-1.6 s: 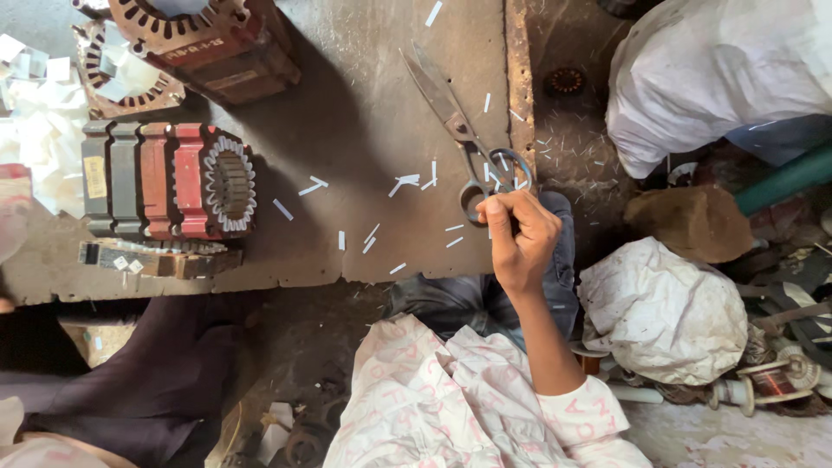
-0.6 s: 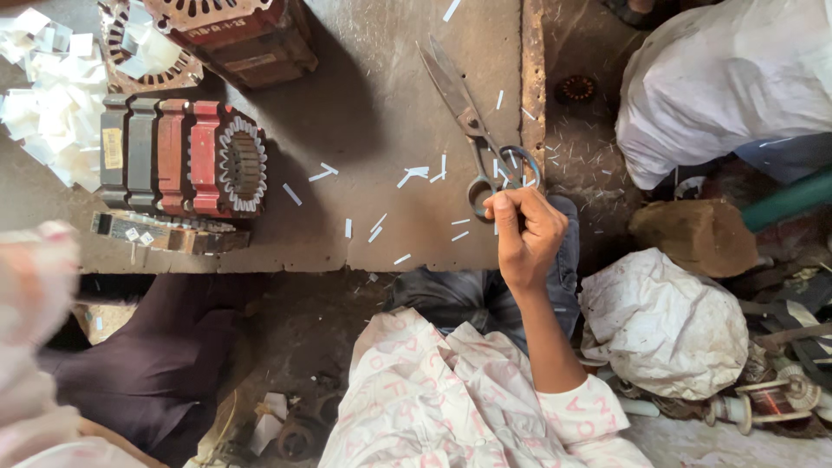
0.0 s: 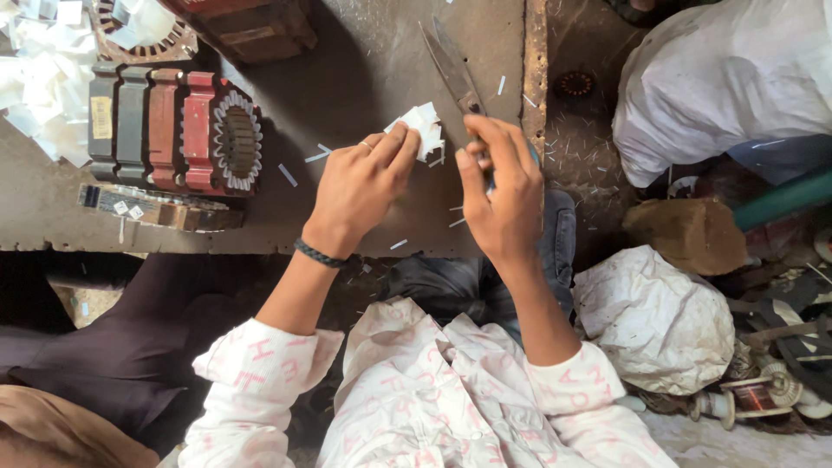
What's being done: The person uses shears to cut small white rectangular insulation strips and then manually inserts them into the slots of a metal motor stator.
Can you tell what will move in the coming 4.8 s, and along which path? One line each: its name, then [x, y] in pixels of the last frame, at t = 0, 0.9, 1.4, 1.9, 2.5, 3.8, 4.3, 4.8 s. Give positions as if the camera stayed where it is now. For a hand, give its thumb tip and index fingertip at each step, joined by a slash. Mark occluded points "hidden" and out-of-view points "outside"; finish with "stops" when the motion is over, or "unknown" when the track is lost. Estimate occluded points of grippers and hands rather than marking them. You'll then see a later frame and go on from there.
left hand: [406, 163]/[411, 130] [372, 179]/[392, 145] [353, 182]/[372, 118] [380, 175]/[382, 143] [373, 166]/[375, 137] [367, 163]/[374, 152] [363, 166]/[366, 152] [364, 167]/[365, 153]
right hand: [465, 153]/[468, 128] [474, 158]/[471, 138] [470, 159]/[473, 143] [467, 160]/[471, 146] [466, 161]/[470, 153] unknown

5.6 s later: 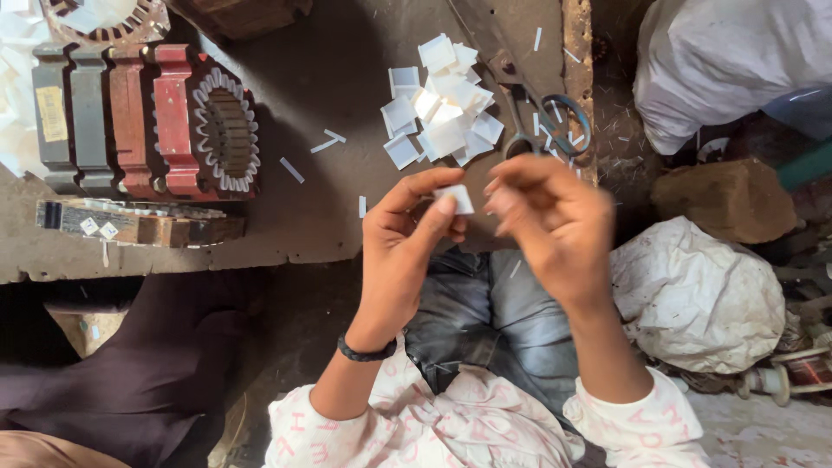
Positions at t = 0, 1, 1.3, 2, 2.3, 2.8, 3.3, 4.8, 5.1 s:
large metal shears with blue handles: [504, 69] [549, 309] [517, 303] [503, 289] [501, 289] [509, 288] [518, 283] [528, 266] [572, 104]
small white insulation piece: [454, 199] [474, 174] [461, 173] [476, 190] [474, 193] [465, 194] [466, 176] [445, 173] [431, 162]
left hand: [450, 202]/[458, 175] [462, 176]/[468, 159] [466, 174]/[467, 136] [481, 194]/[486, 165] [480, 198]/[483, 173] [459, 181]/[457, 180] [451, 175]/[465, 153] [436, 176]/[434, 148] [419, 172]/[413, 168]
right hand: [502, 187]/[508, 164] [520, 369]/[518, 336] [517, 387]/[506, 364] [507, 371]/[492, 357] [487, 362]/[494, 354] [488, 358]/[501, 350] [513, 362]/[505, 344] [493, 334]/[509, 319] [568, 168]/[598, 161]

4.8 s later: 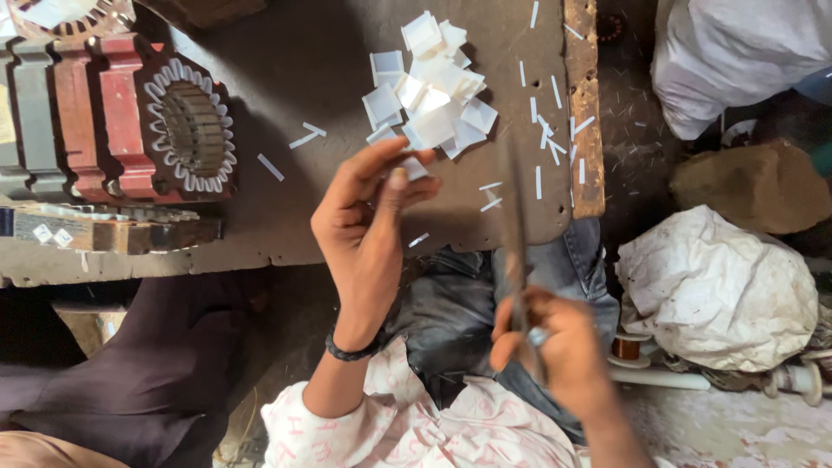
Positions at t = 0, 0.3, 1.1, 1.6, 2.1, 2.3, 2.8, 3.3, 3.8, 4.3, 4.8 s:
large metal shears with blue handles: [516, 266] [560, 83] [549, 36] stops
bunch of white insulation pieces: [429, 88] [429, 88] [429, 88] [429, 88] [429, 88] [451, 90] [495, 73] [484, 54] [497, 58] [507, 55] [476, 93]
small white insulation piece: [413, 169] [396, 158] [483, 203] [471, 216] [498, 190] [510, 179] [519, 171] [521, 178] [520, 176] [518, 179] [512, 178]
left hand: [403, 174]/[401, 142] [383, 170]/[377, 166] [474, 206]/[473, 187] [449, 225]/[463, 221] [454, 173]/[376, 95] [498, 152]/[401, 57] [536, 106]/[468, 12] [529, 137]/[539, 86] [522, 82]/[510, 23] [524, 75]/[520, 24] outside
right hand: [480, 341]/[499, 324] [559, 156]/[592, 147] [509, 191]/[509, 194] [480, 212]/[479, 193] [501, 190]/[514, 173] [515, 181]/[529, 164] [519, 178]/[537, 160] [529, 184]/[542, 163] [523, 183]/[539, 162] [517, 189]/[535, 163] [514, 187]/[528, 166]

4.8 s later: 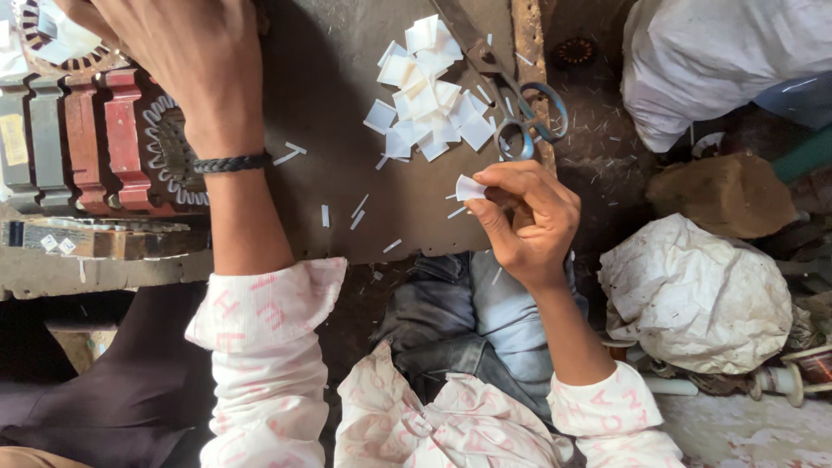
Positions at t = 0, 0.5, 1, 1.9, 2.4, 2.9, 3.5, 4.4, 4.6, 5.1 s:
small white insulation piece: [469, 189] [464, 186] [466, 195] [422, 229] [424, 230] [424, 228] [426, 233] hidden hidden hidden
thin reddish-brown stator core: hidden hidden [387, 193] [396, 219] [406, 219] [406, 218] [406, 218] [406, 229] stops
left hand: outside outside [318, 229]/[361, 197] [358, 269]/[380, 228] [369, 275]/[387, 240] [369, 277]/[388, 243] [368, 285]/[392, 233] [365, 289]/[387, 212] [367, 286]/[389, 210] [363, 288]/[365, 194]
right hand: [472, 197]/[483, 178] [470, 193]/[480, 177] [473, 198]/[481, 189] [432, 229]/[438, 222] [436, 229]/[436, 220] [431, 229]/[436, 222] [430, 237]/[437, 225] [424, 235]/[428, 224] stops

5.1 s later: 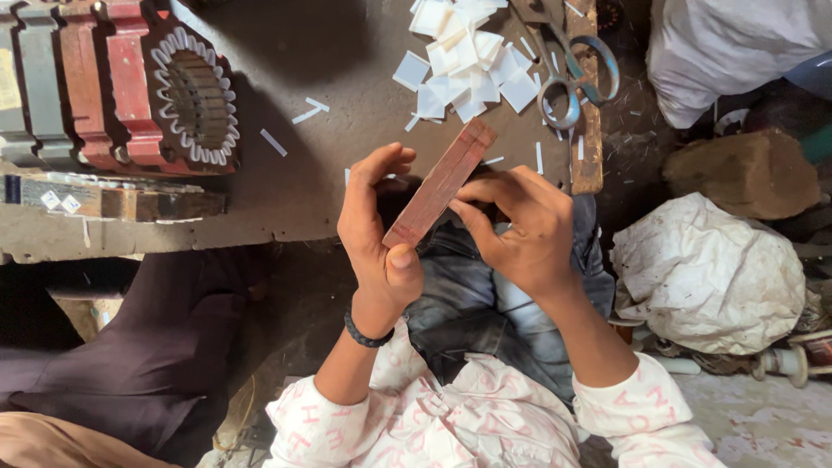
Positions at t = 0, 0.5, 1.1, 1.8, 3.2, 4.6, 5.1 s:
bunch of white insulation pieces: [464, 56] [464, 56] [464, 56] [464, 56] [443, 27] [452, 36] [435, 15]
small white insulation piece: hidden [473, 207] [485, 193] [457, 185] [444, 162] [447, 159] [450, 154]
thin reddish-brown stator core: [439, 186] [434, 176] [294, 43] stops
left hand: [405, 250]/[396, 149] [383, 220]/[412, 185] [229, 73]/[269, 36] [453, 181]/[456, 156] [448, 168]/[454, 136] [449, 163]/[454, 136] [451, 158]/[456, 134]
right hand: [455, 201]/[462, 191] [472, 218]/[489, 186] [482, 208]/[499, 174] [469, 228]/[474, 176] [411, 64]/outside [544, 77]/[560, 39] [439, 81]/outside

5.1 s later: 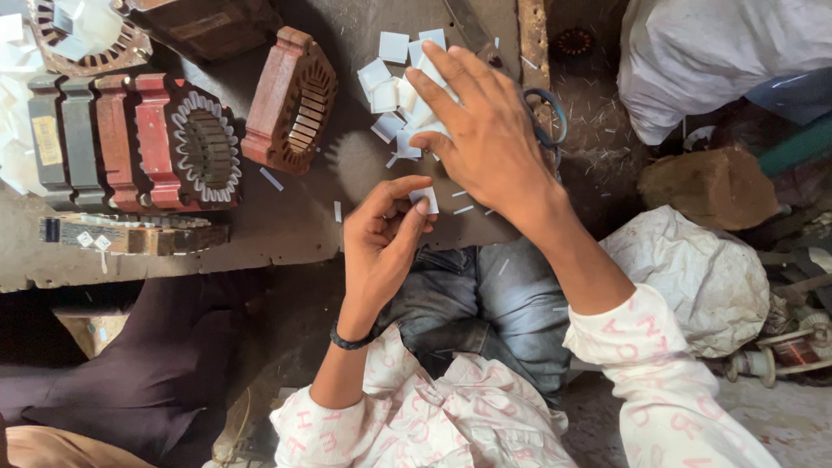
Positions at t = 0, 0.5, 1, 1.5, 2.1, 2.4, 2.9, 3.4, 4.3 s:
large metal shears with blue handles: [490, 57] [490, 57] [496, 61] [511, 92] [511, 248] [492, 247] [486, 243] [486, 244] [534, 185]
bunch of white insulation pieces: [406, 88] [403, 88] [423, 88] stops
small white insulation piece: [424, 200] [422, 199] [440, 182] [477, 157] [453, 143] [452, 141] [455, 155] [455, 157] [448, 170]
left hand: [424, 204]/[428, 183] [419, 199]/[423, 178] [442, 184]/[446, 163] [478, 160]/[486, 139] [456, 148]/[454, 122] [459, 151]/[456, 127] [462, 164]/[461, 140] [463, 163]/[462, 140] [455, 172]/[445, 167]
right hand: [411, 141]/[415, 71] [420, 123]/[424, 56] [521, 140]/[538, 108] [523, 155]/[539, 169] [484, 328]/[501, 293] [479, 318]/[489, 301] [460, 304]/[486, 288] [464, 302]/[489, 291] [510, 243]/[526, 238]

